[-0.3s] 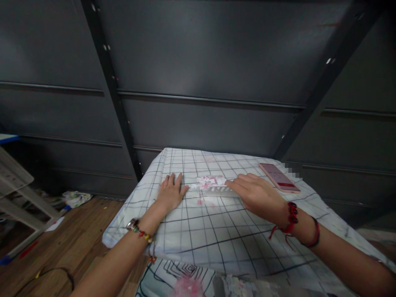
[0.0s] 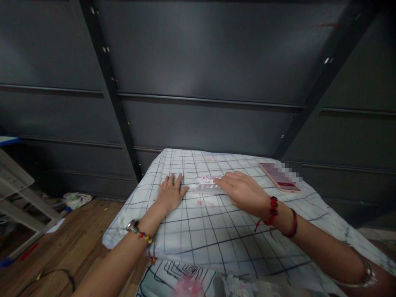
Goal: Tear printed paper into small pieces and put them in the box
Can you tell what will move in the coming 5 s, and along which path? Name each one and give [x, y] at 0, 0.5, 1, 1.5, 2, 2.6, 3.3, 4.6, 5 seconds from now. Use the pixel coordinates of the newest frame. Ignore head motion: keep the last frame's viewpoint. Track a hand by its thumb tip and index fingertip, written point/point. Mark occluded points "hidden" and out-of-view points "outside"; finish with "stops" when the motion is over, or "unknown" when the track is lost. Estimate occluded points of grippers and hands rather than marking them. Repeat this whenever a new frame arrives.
white slotted plastic scraper: [210, 188] [206, 186] [203, 183] [202, 186] [201, 185] [200, 187] [202, 182] [204, 183] [226, 195]
right hand: [226, 185]/[214, 184] [222, 182]/[210, 182] [221, 181]/[208, 179] [219, 183]/[207, 182] [215, 182]/[206, 180] [211, 190]/[205, 187] [215, 181]/[206, 178] [221, 182]/[210, 182] [246, 190]/[232, 192]

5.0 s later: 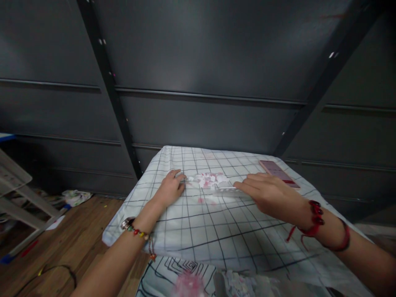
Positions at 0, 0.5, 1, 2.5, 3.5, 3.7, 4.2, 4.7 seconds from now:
white slotted plastic scraper: [229, 192] [241, 191] [249, 191] [219, 180] [227, 188] [228, 184] [228, 195] [218, 207]
small bunch of pink paper scraps: [202, 200] [202, 200] [202, 200] [202, 200] [202, 200] [202, 200] [202, 200] [197, 207]
left hand: [183, 184]/[186, 178] [195, 195]/[186, 173] unknown
right hand: [250, 187]/[235, 189] [263, 187]/[247, 187] [275, 189]/[258, 187] [234, 177]/[226, 177] [244, 185]/[233, 186] [248, 185]/[234, 184] [248, 191]/[232, 188] [238, 206]/[221, 201]

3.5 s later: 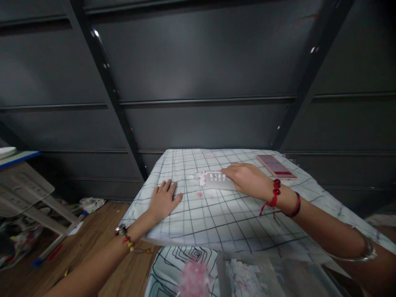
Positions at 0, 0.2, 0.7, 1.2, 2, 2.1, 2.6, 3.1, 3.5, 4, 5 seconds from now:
white slotted plastic scraper: [219, 181] [220, 177] [220, 186] [211, 197] [193, 232] [189, 244] [212, 210] [235, 164] [232, 159] [237, 166] [242, 166]
small bunch of pink paper scraps: [201, 195] [201, 195] [201, 195] [197, 201] [186, 227] [183, 237] hidden hidden hidden hidden hidden
right hand: [233, 176]/[225, 178] [236, 177]/[225, 176] [236, 182]/[223, 180] [227, 194]/[213, 191] [213, 232]/[202, 228] [211, 245]/[200, 241] [231, 207]/[217, 203] [247, 157]/[234, 153] [245, 155]/[233, 150] [247, 158]/[237, 155] [253, 157]/[243, 157]

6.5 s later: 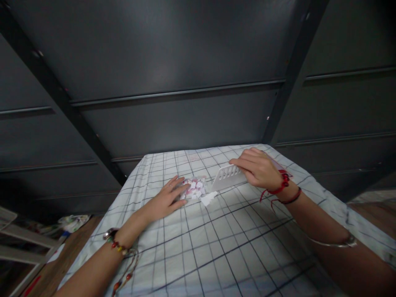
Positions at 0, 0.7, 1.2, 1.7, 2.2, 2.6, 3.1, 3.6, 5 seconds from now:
white slotted plastic scraper: [229, 177] [228, 180] [228, 177] [227, 176] [228, 176] [232, 170] [240, 174] [244, 178] [235, 182]
small bunch of white paper scraps: [209, 198] [210, 199] [211, 197] [213, 196] [215, 194] [218, 190] [219, 194] [222, 200] [221, 202]
right hand: [241, 165]/[228, 167] [241, 167]/[228, 167] [243, 166]/[229, 166] [242, 167]/[228, 166] [244, 165]/[230, 163] [247, 162]/[233, 160] [250, 159]/[239, 159] [247, 161]/[240, 164] [240, 166]/[232, 169]

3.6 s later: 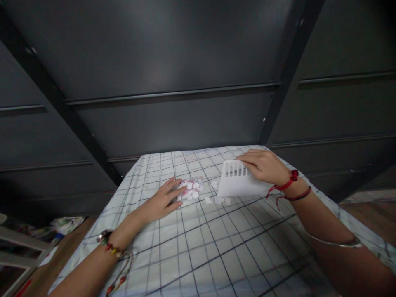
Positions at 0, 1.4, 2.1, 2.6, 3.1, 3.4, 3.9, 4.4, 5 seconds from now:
white slotted plastic scraper: [239, 179] [231, 183] [234, 171] [239, 177] [238, 180] [239, 186] [238, 186] [239, 189] [269, 203]
small bunch of white paper scraps: [218, 200] [217, 202] [222, 205] [221, 204] [223, 209] [225, 214] [226, 218] stops
right hand: [243, 162]/[236, 164] [236, 167]/[228, 170] [245, 159]/[236, 158] [246, 161]/[238, 162] [243, 164]/[236, 166] [242, 166]/[235, 168] [242, 168]/[234, 169] [242, 172]/[238, 173] [278, 188]/[269, 186]

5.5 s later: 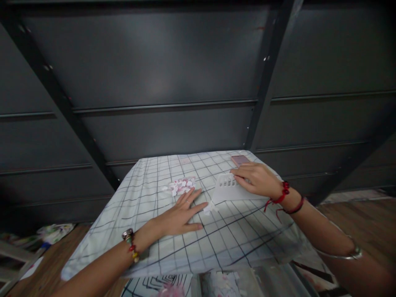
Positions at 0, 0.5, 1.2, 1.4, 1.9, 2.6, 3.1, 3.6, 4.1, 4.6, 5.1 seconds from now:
white slotted plastic scraper: [231, 187] [217, 186] [219, 187] [221, 187] [220, 191] [220, 186] [219, 188] [219, 184] [216, 203] [219, 217] [229, 212]
small bunch of white paper scraps: [210, 208] [204, 209] [202, 214] [202, 214] [202, 214] [202, 214] [202, 214] [202, 214] [202, 214] [203, 229] [214, 232]
left hand: [201, 230]/[210, 205] [202, 223]/[205, 202] [199, 220]/[202, 206] [198, 218]/[202, 209] [194, 211]/[198, 204] [193, 214]/[197, 209] [192, 210]/[191, 192] [194, 217]/[189, 190] [186, 233]/[183, 201] [186, 241]/[182, 206] [186, 249]/[184, 209]
right hand: [235, 177]/[230, 176] [220, 174]/[218, 176] [224, 175]/[221, 176] [226, 176]/[222, 176] [225, 181]/[222, 181] [225, 176]/[222, 176] [223, 175]/[221, 176] [226, 173]/[222, 173] [225, 193]/[221, 191] [227, 199]/[222, 204] [240, 206]/[232, 205]

